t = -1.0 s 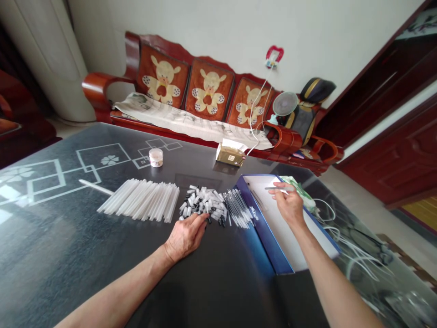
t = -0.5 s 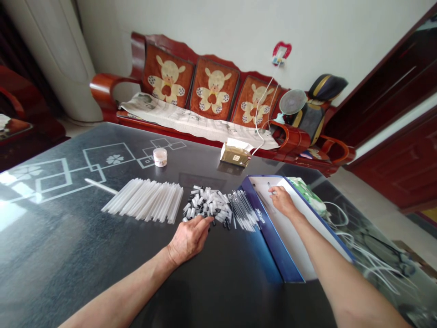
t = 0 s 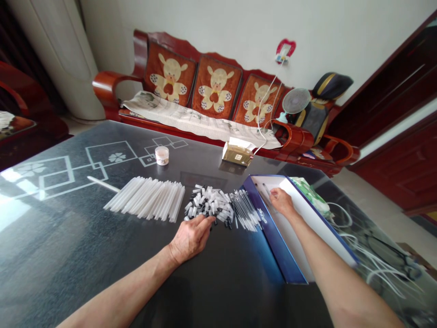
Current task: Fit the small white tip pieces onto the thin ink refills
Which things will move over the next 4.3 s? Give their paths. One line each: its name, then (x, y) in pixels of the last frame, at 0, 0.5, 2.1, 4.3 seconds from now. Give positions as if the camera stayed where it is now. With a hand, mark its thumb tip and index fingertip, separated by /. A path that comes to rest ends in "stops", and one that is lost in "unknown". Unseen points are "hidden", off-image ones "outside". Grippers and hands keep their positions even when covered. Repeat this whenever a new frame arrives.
assembled translucent pen: (268, 192) (262, 193) (272, 205) hidden
left hand: (208, 226)/(215, 219) (208, 228)/(215, 220) (185, 202)/(183, 193) (210, 225)/(210, 219)
right hand: (271, 196)/(269, 193) (269, 195)/(264, 195) (224, 229)/(216, 226) (244, 213)/(244, 212)

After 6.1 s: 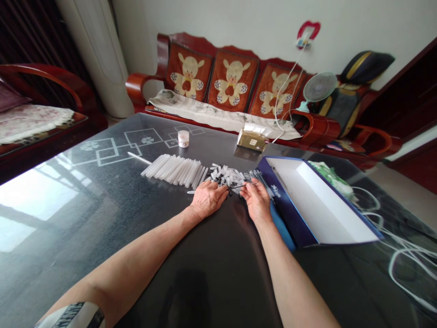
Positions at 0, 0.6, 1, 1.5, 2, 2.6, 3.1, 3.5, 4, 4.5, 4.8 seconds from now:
right hand: (249, 184)/(252, 180) (235, 186)/(236, 186) (231, 194)/(227, 189) (231, 191)/(230, 188) (230, 191)/(228, 187) (230, 192)/(229, 188) (231, 189)/(230, 189) (231, 186)/(229, 195) (231, 187)/(229, 194) (231, 188)/(229, 193) (232, 188)/(229, 189)

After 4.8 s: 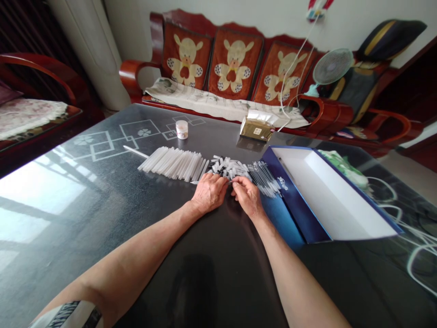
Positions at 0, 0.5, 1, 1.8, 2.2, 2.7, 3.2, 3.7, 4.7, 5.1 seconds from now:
translucent white pen barrel: (211, 182) (211, 182) (211, 182) (228, 168) (216, 167) (214, 176) hidden hidden (224, 180) (227, 182)
small translucent pen cap: hidden hidden hidden hidden hidden hidden (241, 186) (244, 186) (234, 179) (232, 182)
left hand: (227, 185)/(227, 183) (228, 185)/(227, 184) (228, 185)/(227, 184) (231, 183)/(229, 182) (221, 168)/(220, 165) (224, 179)/(224, 177) (224, 181)/(223, 180) (224, 181)/(224, 180) (228, 184)/(228, 180) (225, 186)/(223, 187)
right hand: (234, 181)/(232, 183) (234, 182)/(232, 184) (233, 183)/(231, 185) (246, 176)/(240, 180) (228, 189)/(226, 189) (253, 180)/(250, 177) (242, 188)/(239, 183) (241, 184)/(239, 183) (238, 179)/(239, 176) (235, 179)/(235, 178)

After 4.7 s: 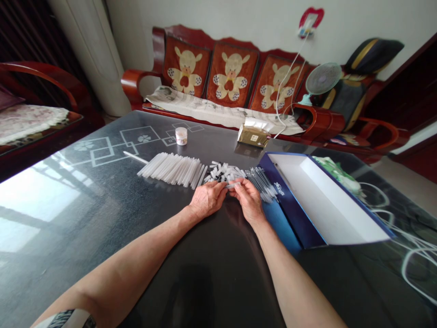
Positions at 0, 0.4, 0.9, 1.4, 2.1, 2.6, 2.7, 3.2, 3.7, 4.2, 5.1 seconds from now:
translucent white pen barrel: (222, 186) (225, 187) (228, 186) (244, 180) (290, 163) (298, 171) (294, 170) (284, 173) (285, 175) stops
small translucent pen cap: (231, 185) (230, 187) (237, 186) (255, 179) (315, 158) hidden hidden hidden hidden hidden hidden
left hand: (226, 190)/(226, 186) (223, 191)/(221, 193) (225, 190)/(227, 184) (224, 187)/(224, 183) (223, 187)/(225, 178) (222, 186)/(226, 180) (221, 186)/(226, 180) (221, 188)/(226, 183) (216, 182)/(221, 177) (204, 171)/(202, 169) unknown
right hand: (235, 184)/(236, 181) (233, 185)/(232, 184) (233, 188)/(235, 183) (243, 183)/(245, 178) (287, 161)/(286, 160) (298, 173)/(295, 171) (295, 175)/(292, 173) (287, 175)/(283, 175) (265, 169)/(260, 165) (242, 188)/(235, 185) (242, 188)/(236, 185)

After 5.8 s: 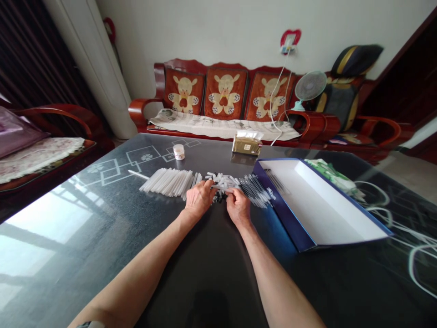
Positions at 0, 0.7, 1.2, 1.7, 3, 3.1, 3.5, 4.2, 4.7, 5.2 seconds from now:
translucent white pen barrel: (220, 188) (210, 188) hidden hidden (200, 194) (201, 192) (203, 192) (203, 193) (203, 193) hidden
thin ink refill: hidden hidden (250, 190) (242, 183) (226, 191) (226, 190) (223, 190) hidden hidden hidden
left hand: (215, 189)/(213, 185) (216, 189)/(218, 182) (216, 190)/(219, 185) (218, 190)/(220, 185) (220, 192)/(220, 190) (220, 192)/(222, 186) (218, 191)/(223, 183) (218, 191)/(220, 187) (220, 193)/(222, 190) (220, 193)/(221, 192)
right hand: (232, 195)/(226, 193) (255, 190)/(255, 185) (248, 194)/(246, 198) (247, 190)/(246, 187) (234, 183)/(236, 183) (235, 183)/(238, 183) (224, 194)/(224, 193) stops

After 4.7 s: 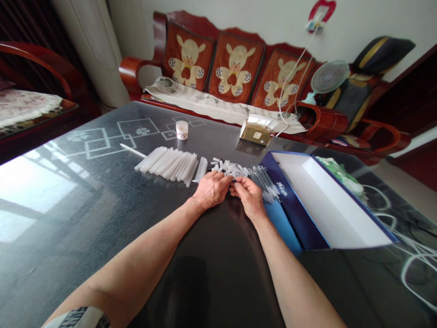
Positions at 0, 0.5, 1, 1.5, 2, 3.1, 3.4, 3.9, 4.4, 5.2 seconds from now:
translucent white pen barrel: (210, 180) hidden hidden hidden hidden hidden hidden (225, 165) (218, 165) (217, 177)
left hand: (230, 184)/(232, 179) (230, 183)/(230, 181) (232, 185)/(231, 184) (232, 185)/(231, 184) (231, 185)/(231, 184) (231, 186)/(230, 185) (232, 186)/(231, 185) (228, 177)/(225, 177) (224, 168)/(224, 165) (228, 177)/(227, 172)
right hand: (234, 182)/(235, 180) (233, 183)/(234, 181) (237, 178)/(234, 190) (237, 180)/(234, 189) (236, 180)/(234, 190) (237, 179)/(234, 191) (236, 181)/(234, 191) (246, 175)/(238, 182) (216, 194)/(216, 197) (238, 187)/(237, 186)

